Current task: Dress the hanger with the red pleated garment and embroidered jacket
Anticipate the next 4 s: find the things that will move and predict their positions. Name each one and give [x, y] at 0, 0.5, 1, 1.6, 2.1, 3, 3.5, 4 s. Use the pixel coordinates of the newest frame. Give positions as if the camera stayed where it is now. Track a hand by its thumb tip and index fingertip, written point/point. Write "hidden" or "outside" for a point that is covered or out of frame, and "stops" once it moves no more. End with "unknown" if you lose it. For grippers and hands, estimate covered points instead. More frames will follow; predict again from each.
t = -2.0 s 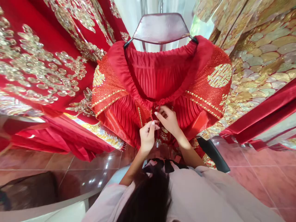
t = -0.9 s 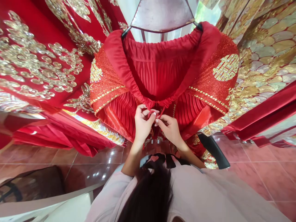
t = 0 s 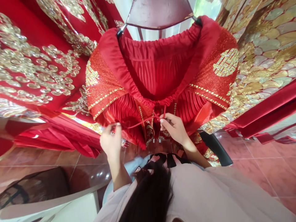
left hand: [115, 123]/[115, 126] [157, 112]/[152, 119] [125, 81]/[116, 73] [152, 89]/[154, 89] [156, 82]/[153, 80] [162, 61]/[157, 67] [160, 71]/[159, 71] [150, 69]/[148, 69]
right hand: [160, 119]/[159, 122] [169, 112]/[167, 111] [189, 81]/[189, 84] [171, 80]/[167, 85] [174, 77]/[176, 76] [167, 58]/[166, 55] [165, 65]/[159, 49] [170, 63]/[171, 49]

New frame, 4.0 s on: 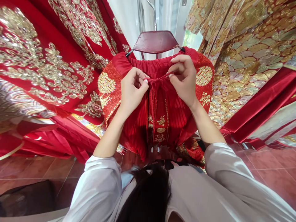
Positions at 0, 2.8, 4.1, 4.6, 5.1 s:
red pleated skirt with drawstring: [156, 104] [154, 94] [147, 93] stops
red jacket with gold embroidery: [191, 152] [191, 152] [170, 128] [169, 119] [172, 117]
left hand: [149, 80]/[148, 80] [163, 128]/[163, 129] [156, 115]/[158, 115] [166, 150]/[160, 142] [149, 144]/[151, 148]
right hand: [164, 76]/[165, 66] [201, 114]/[200, 110] [171, 141]/[169, 124] [171, 115]/[172, 106] unknown

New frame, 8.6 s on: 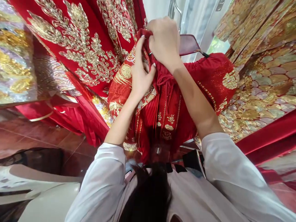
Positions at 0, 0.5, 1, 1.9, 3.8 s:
red jacket with gold embroidery: [129, 86] [137, 84] [140, 85] hidden [149, 65]
maroon hanger with metal hook: [185, 45] [165, 50] [174, 45] hidden [174, 46]
left hand: [157, 69]/[146, 42] [161, 54]/[150, 51] [166, 26]/[149, 29] unknown
right hand: [153, 35]/[152, 39] [162, 36]/[155, 30] [191, 47]/[188, 46] [176, 60]/[176, 62] [222, 36]/[218, 34]

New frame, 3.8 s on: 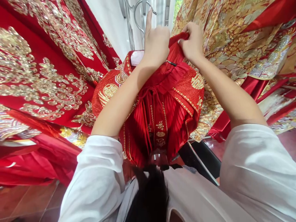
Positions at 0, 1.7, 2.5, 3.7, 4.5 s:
red jacket with gold embroidery: [123, 77] [146, 96] [151, 96] [152, 94] [158, 103]
left hand: [163, 43]/[165, 42] [171, 109]/[168, 107] [112, 79]/[112, 84] [125, 105]/[101, 90] unknown
right hand: [179, 45]/[176, 44] [179, 102]/[176, 98] [190, 75]/[184, 76] [204, 91]/[204, 85] [142, 56]/[157, 55]

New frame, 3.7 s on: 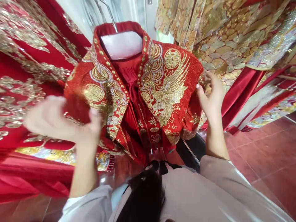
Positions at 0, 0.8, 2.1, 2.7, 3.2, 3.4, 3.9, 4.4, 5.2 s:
red jacket with gold embroidery: [139, 93] [144, 104] [139, 108] [135, 104] [136, 100] [136, 101] [139, 101] [135, 101] [137, 98]
right hand: [196, 86]/[196, 79] [114, 45]/[134, 43] [116, 44]/[137, 45] unknown

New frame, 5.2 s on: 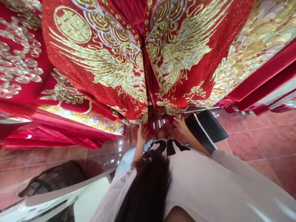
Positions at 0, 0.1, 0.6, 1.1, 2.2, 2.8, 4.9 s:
red jacket with gold embroidery: [146, 65] [146, 66] [152, 73] [152, 75] [152, 75] [152, 73] [153, 71]
left hand: [141, 124]/[143, 123] [142, 123]/[143, 122] [157, 123]/[155, 121] [157, 121]/[154, 117] [159, 121]/[156, 119] [159, 120]/[157, 121] [156, 118]/[157, 119]
right hand: [173, 118]/[177, 116] [173, 118]/[177, 114] [161, 123]/[164, 117] [162, 123]/[164, 118] [161, 121]/[163, 118] [159, 121]/[161, 123] [160, 120]/[162, 124]

